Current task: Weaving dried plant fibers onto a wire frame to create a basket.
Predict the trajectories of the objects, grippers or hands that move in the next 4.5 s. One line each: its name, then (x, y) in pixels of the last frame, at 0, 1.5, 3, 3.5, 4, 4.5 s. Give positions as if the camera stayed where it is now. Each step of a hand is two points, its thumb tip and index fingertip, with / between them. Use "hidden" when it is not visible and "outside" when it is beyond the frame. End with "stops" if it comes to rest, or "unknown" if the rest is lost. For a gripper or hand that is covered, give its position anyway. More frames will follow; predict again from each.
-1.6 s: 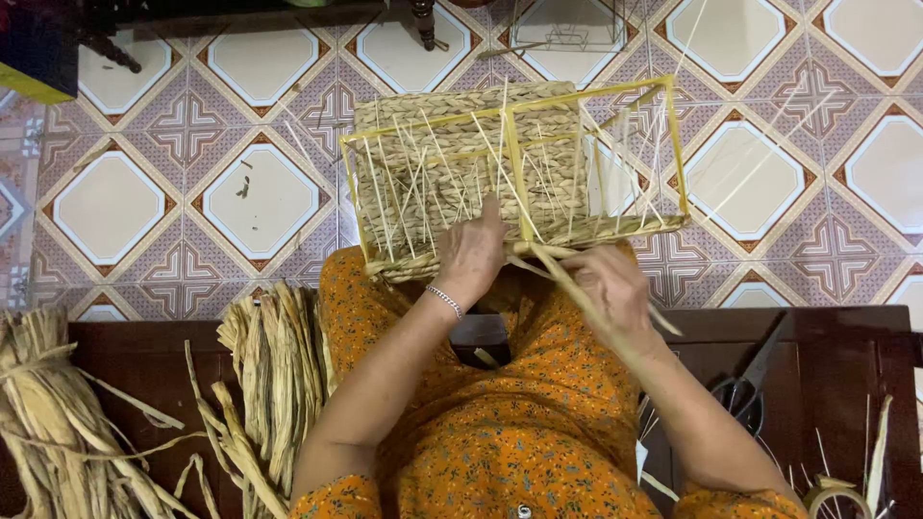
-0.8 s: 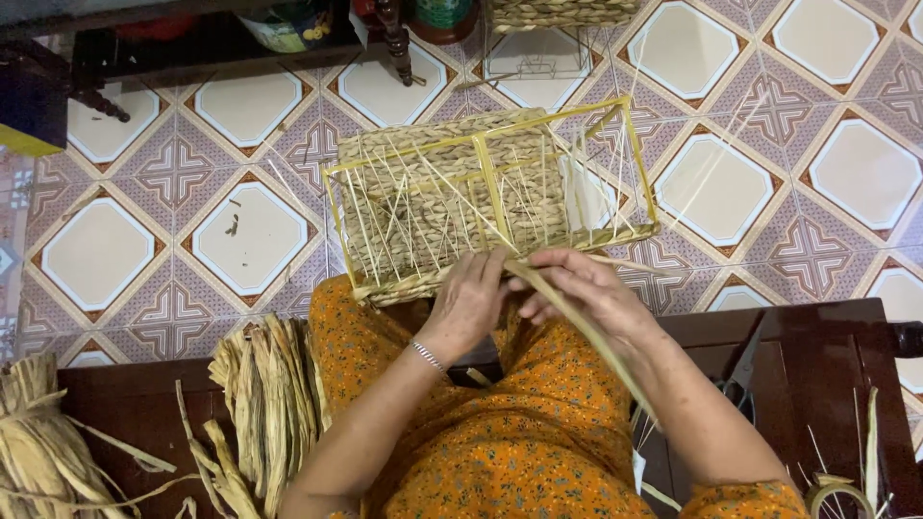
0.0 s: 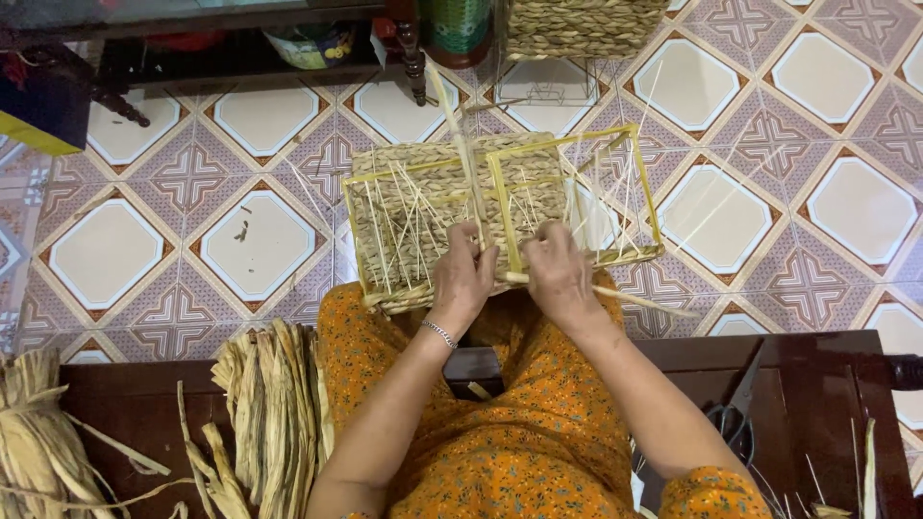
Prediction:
dried fiber weaving strands: (541, 277) (555, 275) (579, 288) (559, 286) (547, 267) (535, 251)
left hand: (494, 248)/(472, 228) (516, 302)/(512, 228) (515, 273)/(512, 270) (526, 251)/(516, 250) (509, 271)/(515, 253) (508, 255)/(504, 232)
right hand: (537, 247)/(530, 248) (527, 244)/(540, 213) (545, 296)/(547, 288) (561, 300)/(541, 302) (543, 259)/(532, 248) (536, 267)/(540, 231)

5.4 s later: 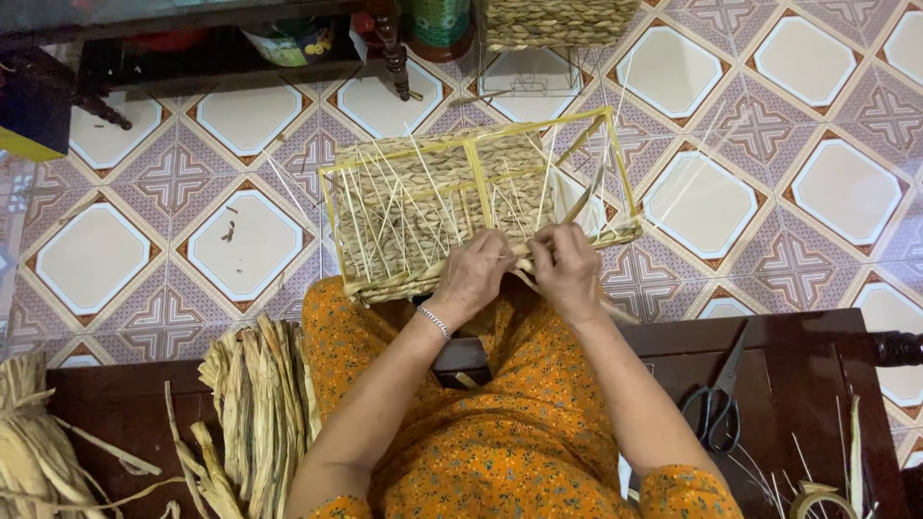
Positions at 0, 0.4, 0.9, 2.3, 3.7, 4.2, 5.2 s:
yellow wire basket frame, partly woven: (479, 205) (473, 207) (476, 208) (463, 212) (469, 230) (468, 222) (471, 229)
dried fiber weaving strands: (537, 259) (531, 280) (530, 275) (550, 301) (545, 319) (537, 307) (552, 296)
left hand: (515, 259)/(504, 254) (517, 248)/(503, 249) (511, 241)/(502, 239) (489, 244)/(487, 216) (501, 266)/(499, 239) (517, 258)/(510, 264) (518, 288)/(524, 265)
right hand: (534, 237)/(541, 239) (544, 270)/(544, 275) (539, 301)/(535, 281) (634, 258)/(637, 248) (610, 250)/(612, 242) (532, 339)/(537, 299) (572, 285)/(574, 279)

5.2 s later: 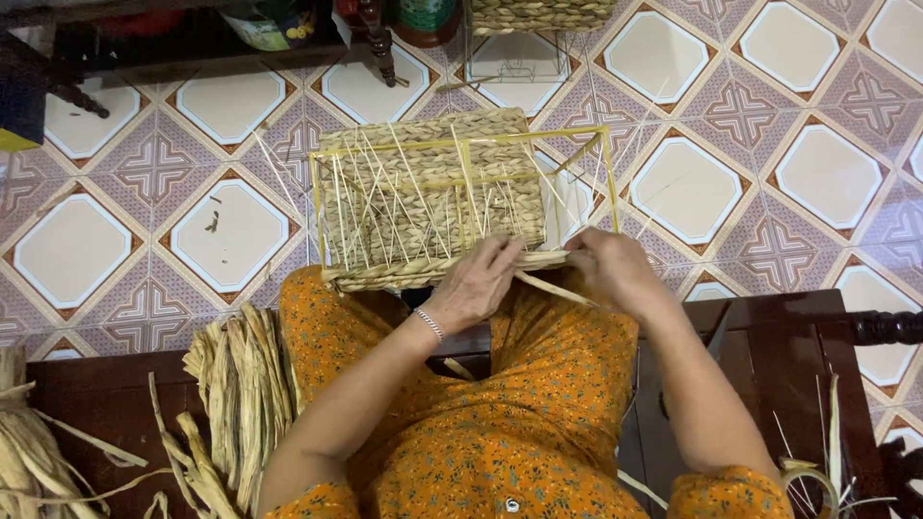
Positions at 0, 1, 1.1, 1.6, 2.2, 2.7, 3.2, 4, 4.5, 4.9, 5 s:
yellow wire basket frame, partly woven: (466, 208) (468, 204) (468, 204) (464, 207) (466, 204) (470, 202) (458, 209) (459, 196) (417, 179) (430, 169) (433, 170)
dried fiber weaving strands: (548, 274) (560, 279) (556, 264) (539, 257) (537, 261) (563, 268) (560, 280) (499, 265) stops
left hand: (514, 267)/(520, 244) (505, 237)/(511, 225) (512, 242)/(523, 239) (513, 250)/(513, 243) (522, 243)/(522, 241) (543, 256)/(533, 249) (533, 245)/(513, 225) (341, 250)/(315, 240) (273, 216)/(275, 213) (231, 262)/(233, 259) (228, 313)/(234, 311)
right hand: (568, 263)/(569, 257) (536, 288)/(543, 266) (542, 269)/(541, 261) (541, 265)/(539, 255) (539, 271)/(534, 258) (565, 240)/(571, 235) (577, 252)/(601, 254) (586, 244)/(600, 253) (535, 230)/(549, 239) (550, 209)/(567, 220) (549, 211)/(564, 223)

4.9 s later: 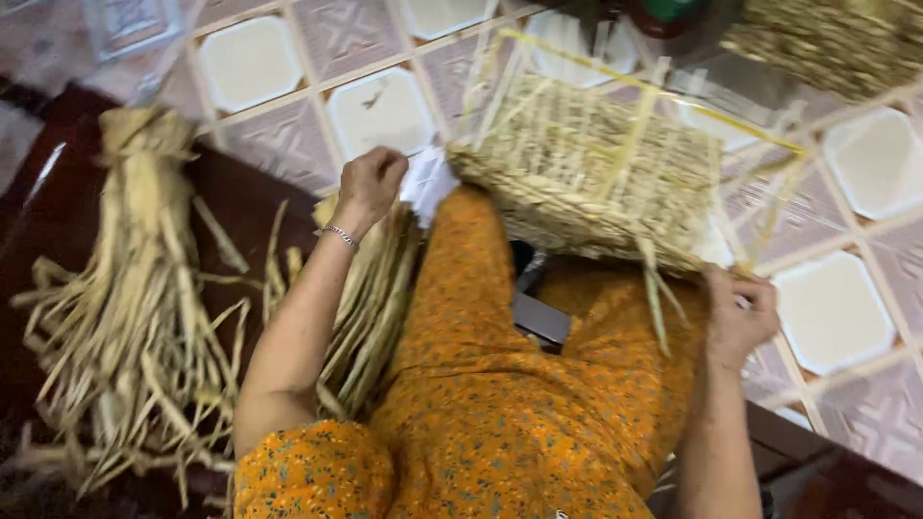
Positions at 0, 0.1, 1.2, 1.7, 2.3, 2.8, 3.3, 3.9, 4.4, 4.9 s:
dried fiber weaving strands: (658, 296) (658, 296) (658, 296) (660, 300) (662, 305) (665, 303) (654, 303) (716, 273) (680, 236) (656, 282)
long dried fiber strand: hidden (346, 277) (564, 312) (588, 304) (836, 395) (766, 373) (755, 395) (661, 465) (653, 467) (669, 474)
left hand: (402, 162)/(401, 160) (370, 204)/(375, 205) (630, 267)/(625, 263) (649, 275)/(648, 263) (635, 246)/(637, 245) (632, 260)/(643, 257) (651, 230)/(661, 192) (648, 250)/(674, 245) (649, 248)/(651, 239) (662, 255)/(662, 256)
right hand: (715, 270)/(726, 289) (713, 271)/(722, 290) (703, 290)/(739, 288) (675, 271)/(686, 264) (891, 273)/(884, 274) (668, 253)/(690, 260) (681, 272)/(681, 269) (686, 264)/(674, 263) (664, 266)/(665, 255) (674, 273)/(676, 267)

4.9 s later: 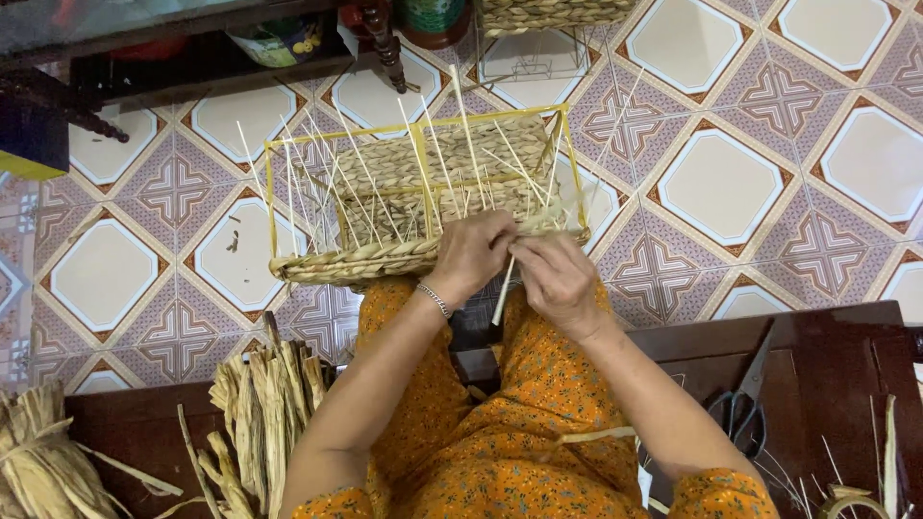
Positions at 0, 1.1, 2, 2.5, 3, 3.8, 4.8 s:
dried fiber weaving strands: (508, 267) (545, 262) (561, 256) (566, 266) (558, 259) hidden hidden
long dried fiber strand: (603, 432) (627, 386) (732, 251) (580, 225) (665, 248) (656, 277) (556, 230)
left hand: (509, 236)/(509, 236) (523, 219)/(528, 218) (530, 239)/(532, 240) (559, 245)/(541, 237) (526, 243)/(525, 242) (527, 224)/(525, 214) (541, 234)/(534, 244)
right hand: (518, 250)/(516, 245) (538, 286)/(566, 274) (598, 210)/(612, 209) (591, 215)/(599, 222) (548, 236)/(571, 228) (553, 271)/(560, 246) (561, 241)/(557, 219)

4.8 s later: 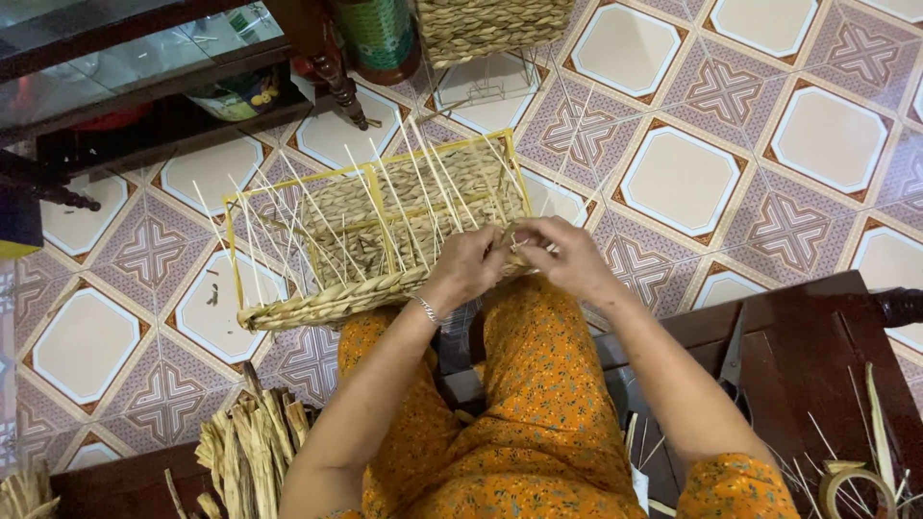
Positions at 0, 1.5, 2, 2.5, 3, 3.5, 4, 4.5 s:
long dried fiber strand: (516, 242) (518, 251) (520, 255) (519, 273) (526, 269) (521, 269) (671, 397) (586, 333)
long dried fiber strand: hidden hidden hidden hidden hidden (334, 405) (483, 335) (655, 294)
left hand: (503, 247)/(498, 258) (512, 258)/(516, 248) (514, 232)/(508, 235) (495, 222)/(489, 203) (293, 412)/(253, 419) (350, 369)/(354, 359) (510, 286)/(513, 277) (503, 252)/(502, 248)
right hand: (522, 252)/(516, 231) (520, 243)/(528, 238) (525, 245)/(537, 253) (520, 246)/(533, 242) (524, 238)/(535, 236) (521, 242)/(531, 237) (529, 273)/(525, 279) (623, 193)/(625, 195)

